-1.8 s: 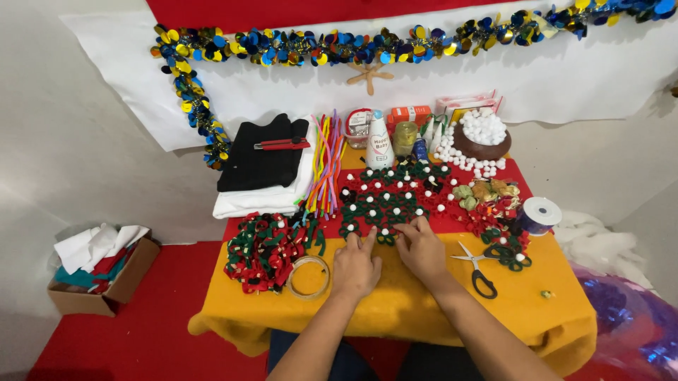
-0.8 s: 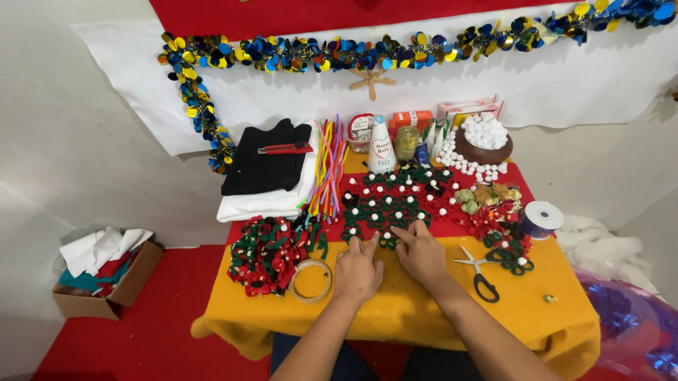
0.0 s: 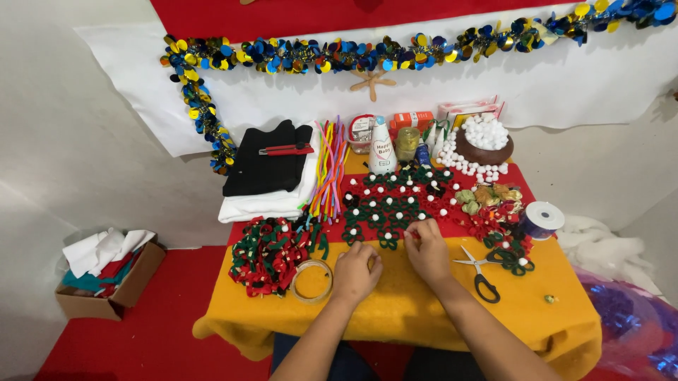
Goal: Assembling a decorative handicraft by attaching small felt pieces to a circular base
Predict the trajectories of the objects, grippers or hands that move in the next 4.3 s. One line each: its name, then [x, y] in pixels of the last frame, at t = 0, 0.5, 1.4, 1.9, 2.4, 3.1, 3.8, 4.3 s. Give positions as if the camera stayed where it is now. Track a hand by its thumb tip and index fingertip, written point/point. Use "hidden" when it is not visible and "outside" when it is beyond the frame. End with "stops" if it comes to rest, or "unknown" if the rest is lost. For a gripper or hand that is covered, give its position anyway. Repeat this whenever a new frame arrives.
right hand: [406, 236]/[406, 232] [408, 229]/[408, 237] [408, 239]/[400, 250] [405, 242]/[394, 247] [405, 240]/[397, 249] [414, 235]/[411, 243] [411, 232]/[409, 250] [407, 231]/[410, 251]

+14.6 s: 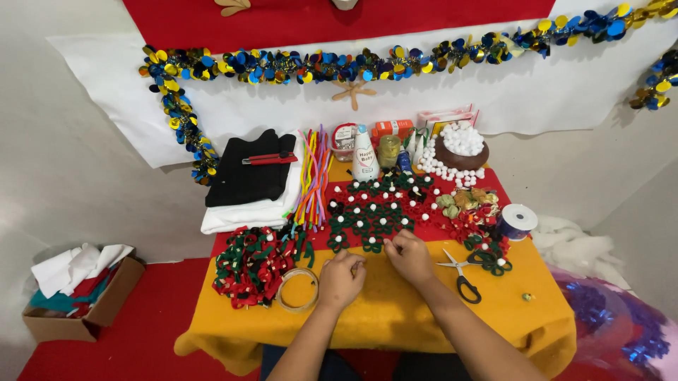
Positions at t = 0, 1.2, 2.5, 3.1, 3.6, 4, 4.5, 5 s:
right hand: [387, 242]/[397, 254] [386, 244]/[396, 255] [385, 242]/[397, 255] [385, 244]/[397, 255] [387, 243]/[397, 255] [395, 234]/[394, 248] [388, 252]/[383, 250] [389, 253]/[382, 251]

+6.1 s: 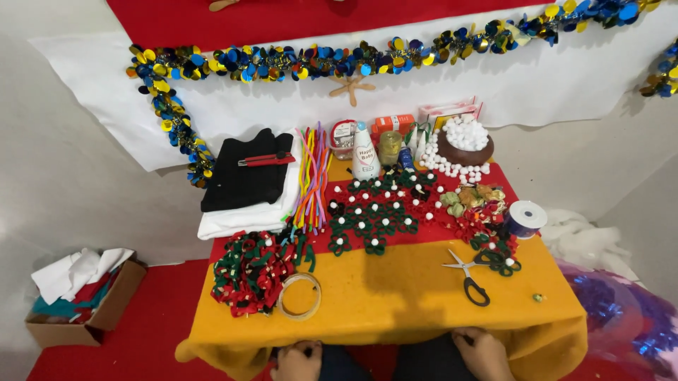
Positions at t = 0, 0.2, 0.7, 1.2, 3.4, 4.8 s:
left hand: [319, 343]/[318, 345] [293, 340]/[284, 332] [285, 346]/[283, 338] [267, 364]/[258, 368] unknown
right hand: [456, 335]/[452, 335] [463, 330]/[463, 336] [479, 336]/[476, 328] [480, 334]/[481, 320] [432, 302]/[431, 307] [432, 295]/[431, 301]

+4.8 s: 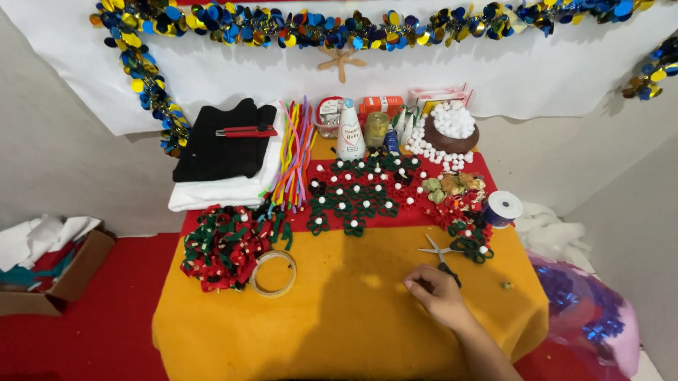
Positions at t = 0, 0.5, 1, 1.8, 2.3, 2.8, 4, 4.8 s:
right hand: [407, 281]/[406, 286] [409, 281]/[409, 285] [408, 283]/[407, 286] [364, 253]/[366, 253] [365, 239]/[364, 237] [362, 241]/[364, 244] [390, 243]/[378, 224] [489, 249]/[493, 254]

